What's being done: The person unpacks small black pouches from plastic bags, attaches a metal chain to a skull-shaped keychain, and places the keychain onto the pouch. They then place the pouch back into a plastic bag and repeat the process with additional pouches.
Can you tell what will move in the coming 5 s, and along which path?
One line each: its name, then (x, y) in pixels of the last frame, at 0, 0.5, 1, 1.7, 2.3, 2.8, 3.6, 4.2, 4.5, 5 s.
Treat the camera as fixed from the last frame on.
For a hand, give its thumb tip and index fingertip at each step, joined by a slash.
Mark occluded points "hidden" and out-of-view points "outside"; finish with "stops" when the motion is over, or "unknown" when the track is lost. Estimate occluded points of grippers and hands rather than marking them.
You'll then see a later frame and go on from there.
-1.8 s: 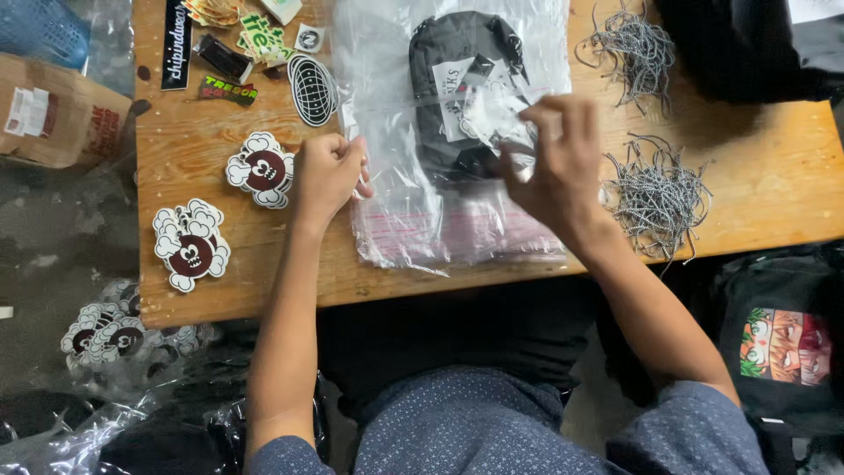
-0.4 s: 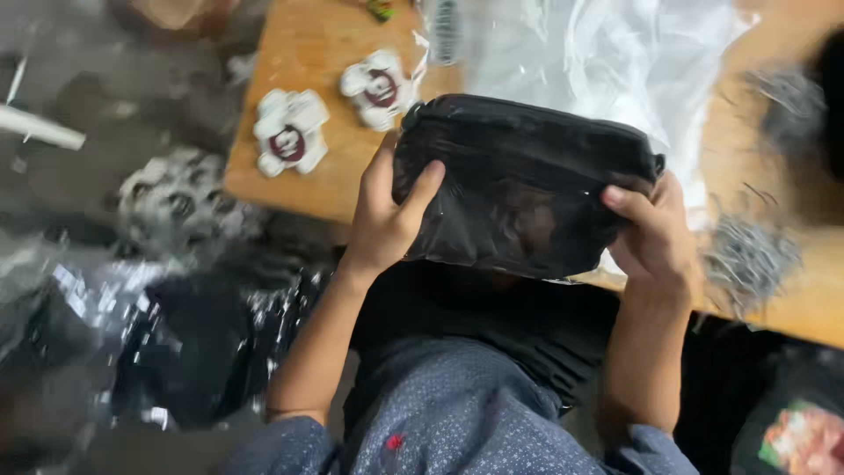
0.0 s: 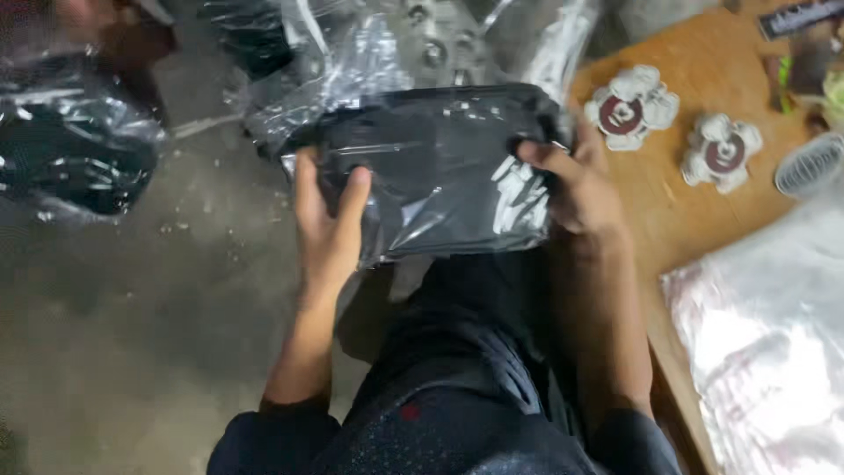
black pouch wrapped in clear plastic: (435, 172) (335, 178) (350, 161) (362, 162) (464, 167) stops
left hand: (365, 177)/(331, 144) (269, 192)/(259, 201) (295, 177)/(278, 183) (305, 179)/(259, 148) (785, 325)/(810, 318) outside outside outside outside outside
right hand: (518, 143)/(532, 95) (356, 137)/(370, 115) (374, 131)/(410, 88) (402, 112)/(396, 76) (800, 356)/(828, 342) outside outside outside outside outside

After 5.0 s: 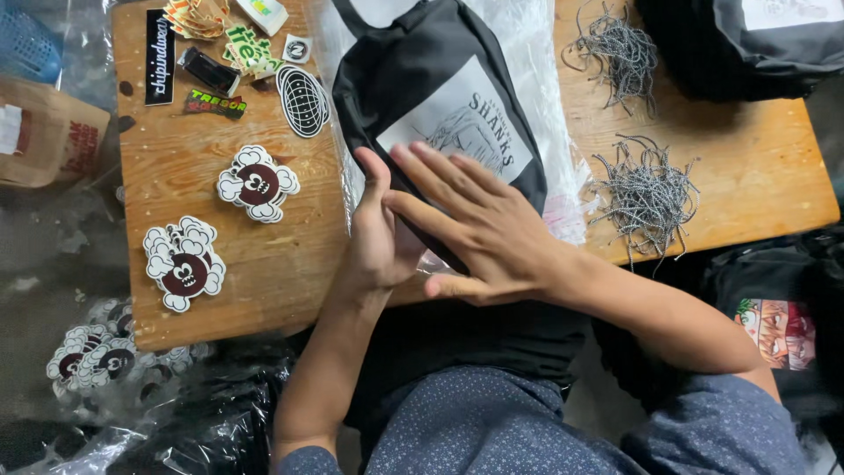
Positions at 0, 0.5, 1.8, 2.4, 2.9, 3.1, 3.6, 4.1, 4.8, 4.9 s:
black pouch with Shanks print: (442, 132) (458, 183) (490, 185) (445, 152) stops
thin gray chain cord: hidden hidden hidden hidden hidden (638, 144) (697, 88) (453, 225) (296, 237) (305, 227)
left hand: (363, 156)/(454, 150) (379, 157)/(456, 147) (405, 172)/(388, 119) (413, 76)/(377, 7) (620, 215)/(629, 200) (626, 207)/(633, 196) (626, 181)/(633, 167) (432, 174)/(437, 181) (213, 274)/(205, 256) (172, 280)/(152, 267)
right hand: (424, 295)/(388, 197) (517, 138)/(574, 20) (563, 211)/(572, 175) (513, 220)/(541, 248) (664, 140)/(658, 132) (656, 141)/(650, 141) (711, 96)/(719, 95) (491, 281)/(497, 262) (283, 262)/(302, 265) (245, 266)/(270, 253)

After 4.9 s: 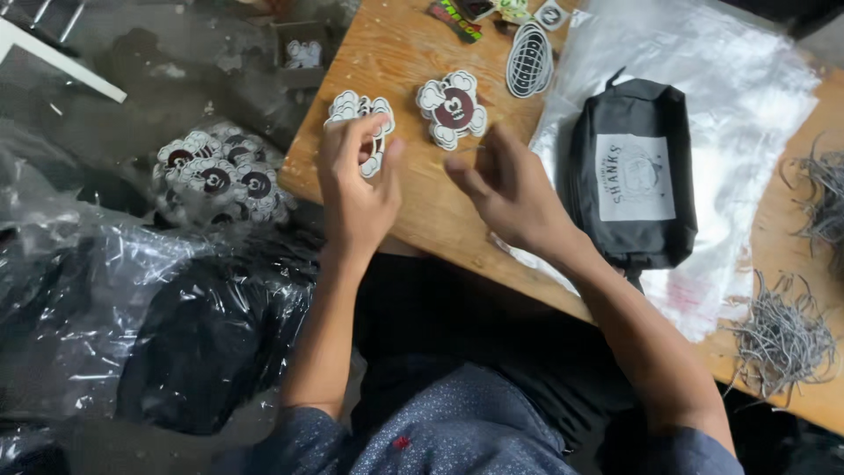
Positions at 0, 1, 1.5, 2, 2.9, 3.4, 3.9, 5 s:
black pouch with Shanks print: (634, 175) (634, 175) (634, 175) (634, 175) (634, 175) (634, 175) (634, 175) (663, 136)
thin gray chain cord: (526, 165) (788, 93) (719, 138) (715, 145) (722, 148) (737, 141) (699, 155) (758, 147)
skull-shaped keychain tag: (359, 135) (638, 112) (623, 147) (620, 166) (626, 166) (626, 152) (634, 153) (667, 149)
left hand: (398, 140)/(391, 119) (692, 95)/(661, 101) (696, 128)/(682, 124) (694, 147)/(675, 140) (692, 150)/(681, 151) (677, 129)/(670, 111) (673, 189)/(696, 197) (689, 173)/(639, 178)
right hand: (451, 166)/(471, 168) (793, 104)/(790, 110) (725, 139)/(718, 143) (718, 149)/(714, 145) (737, 148)/(725, 146) (754, 142)/(746, 146) (727, 144)/(712, 143) (775, 150)/(769, 158)

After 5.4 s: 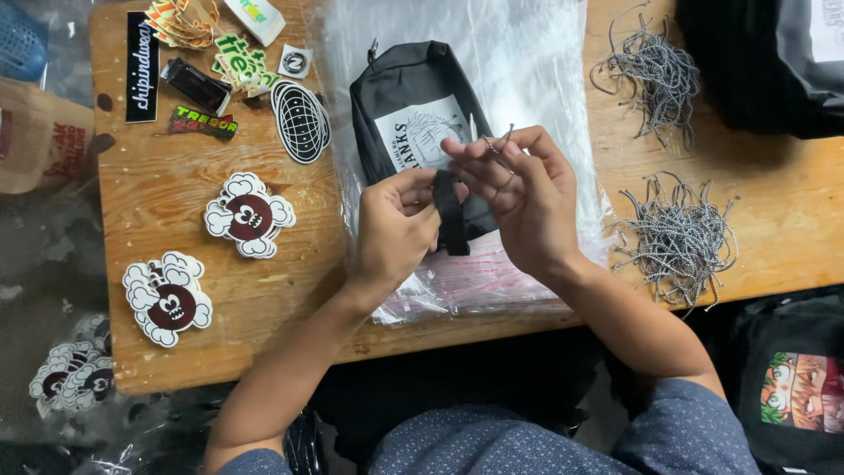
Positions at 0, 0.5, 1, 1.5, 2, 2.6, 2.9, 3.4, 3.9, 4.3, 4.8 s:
thin gray chain cord: (497, 152) (478, 151) (463, 181) (459, 180) (450, 167) (445, 178) (451, 184) (450, 178) (446, 187) (446, 189) (453, 195)
skull-shaped keychain tag: (473, 132) (471, 156) (475, 192) (477, 195) (468, 198) (465, 204) (467, 203) (460, 200) (463, 204) (463, 204) (470, 214)
left hand: (462, 193)/(460, 183) (444, 192)/(437, 206) (458, 184)/(452, 184) (441, 172)/(445, 169) (446, 172)/(448, 161) (444, 177)/(446, 184) (444, 177)/(451, 184) (447, 178)/(456, 163) (440, 183)/(441, 184) (430, 194)/(434, 198) (450, 184)/(455, 191)
right hand: (506, 145)/(506, 153) (486, 153)/(487, 156) (461, 162)/(461, 154) (458, 157)/(455, 143) (448, 164)/(448, 147) (441, 175)/(439, 161) (457, 178)/(453, 174) (456, 173)/(451, 183) (457, 180)/(451, 182) (467, 186)/(462, 187) (455, 194)/(458, 204)

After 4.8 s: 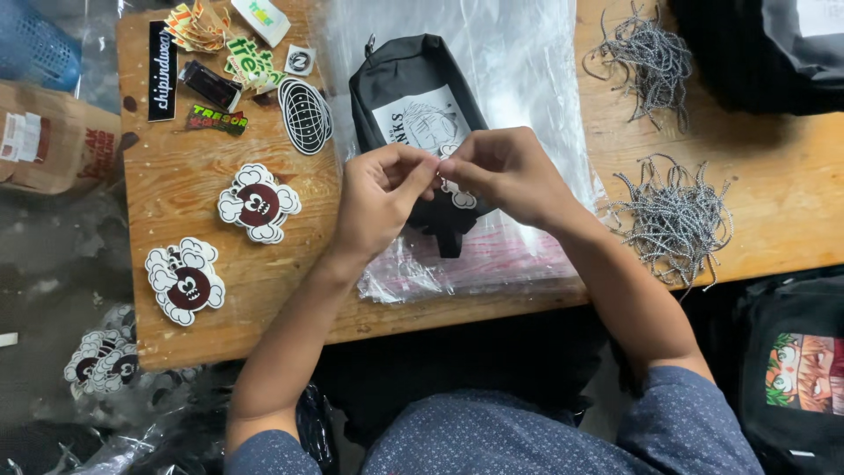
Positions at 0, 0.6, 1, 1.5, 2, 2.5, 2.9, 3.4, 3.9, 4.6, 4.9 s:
thin gray chain cord: (442, 172) (438, 163) (435, 173) (438, 162) (437, 166) (435, 170) (442, 168) (433, 192) (450, 230) (448, 221) (446, 210)
skull-shaped keychain tag: (459, 189) (461, 179) (459, 183) (457, 186) (459, 183) (464, 183) (474, 182) (455, 186) (453, 178) (448, 169) (454, 156)
left hand: (438, 160)/(444, 167) (434, 156)/(441, 168) (437, 163)/(439, 171) (433, 164)/(444, 174) (432, 159)/(436, 167) (426, 161)/(428, 163) (424, 171)/(426, 172) (433, 192)/(421, 183) (458, 244)/(424, 225) (460, 277)/(435, 276) (463, 290)/(439, 291)
right hand: (444, 171)/(448, 181) (440, 164)/(442, 149) (446, 159)/(444, 174) (452, 159)/(445, 153) (446, 157)/(444, 150) (442, 179)/(446, 175) (462, 167)/(461, 158) (474, 231)/(464, 183) (465, 183)/(476, 150) (450, 161)/(432, 133) (456, 145)/(454, 119)

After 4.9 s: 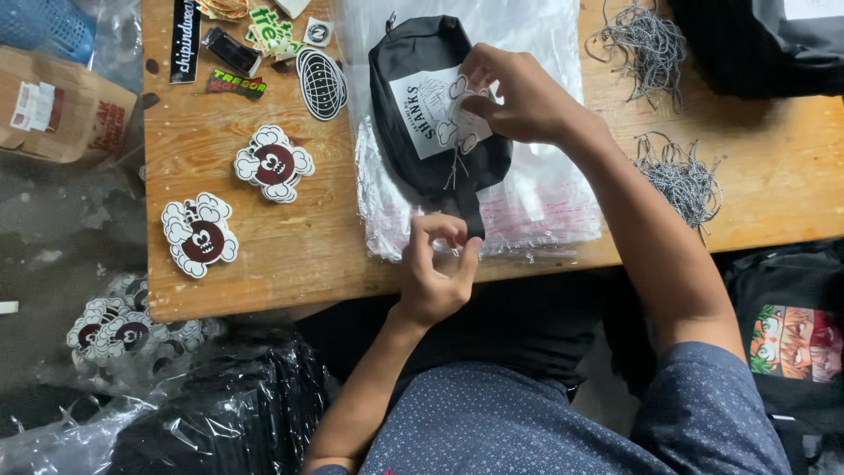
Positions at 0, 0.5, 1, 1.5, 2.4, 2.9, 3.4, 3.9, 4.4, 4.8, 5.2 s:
black pouch with Shanks print: (438, 111) (440, 111) (438, 109) (435, 110) (536, 140) (627, 219) (620, 261) (585, 231) (528, 179) (508, 117) (513, 98)
thin gray chain cord: (456, 169) (453, 159) (455, 169) (449, 170) (586, 248) (675, 301) (693, 330) (643, 288) (579, 227) hidden hidden
skull-shaped keychain tag: (466, 119) (471, 103) (456, 125) (439, 133) (565, 178) (648, 243) (645, 275) (604, 235) (544, 179) (526, 121) (534, 115)
left hand: (472, 236)/(449, 234) (458, 223)/(446, 216) (469, 222)/(468, 230) (411, 157)/(371, 137) (553, 187)/(525, 182) (457, 215)/(451, 188) (476, 199)/(461, 190) (503, 182)/(493, 179) (520, 178)/(518, 178) (513, 218)/(520, 218) (474, 221)/(448, 177)
right hand: (468, 107)/(467, 82) (483, 94)/(480, 88) (464, 119)/(464, 102) (469, 122)/(505, 110) (581, 200)/(601, 170) (670, 265)/(704, 232) (674, 290)/(682, 251) (620, 248)/(627, 233) (559, 190)/(567, 187) (544, 144)/(539, 148) (544, 124)/(539, 142)

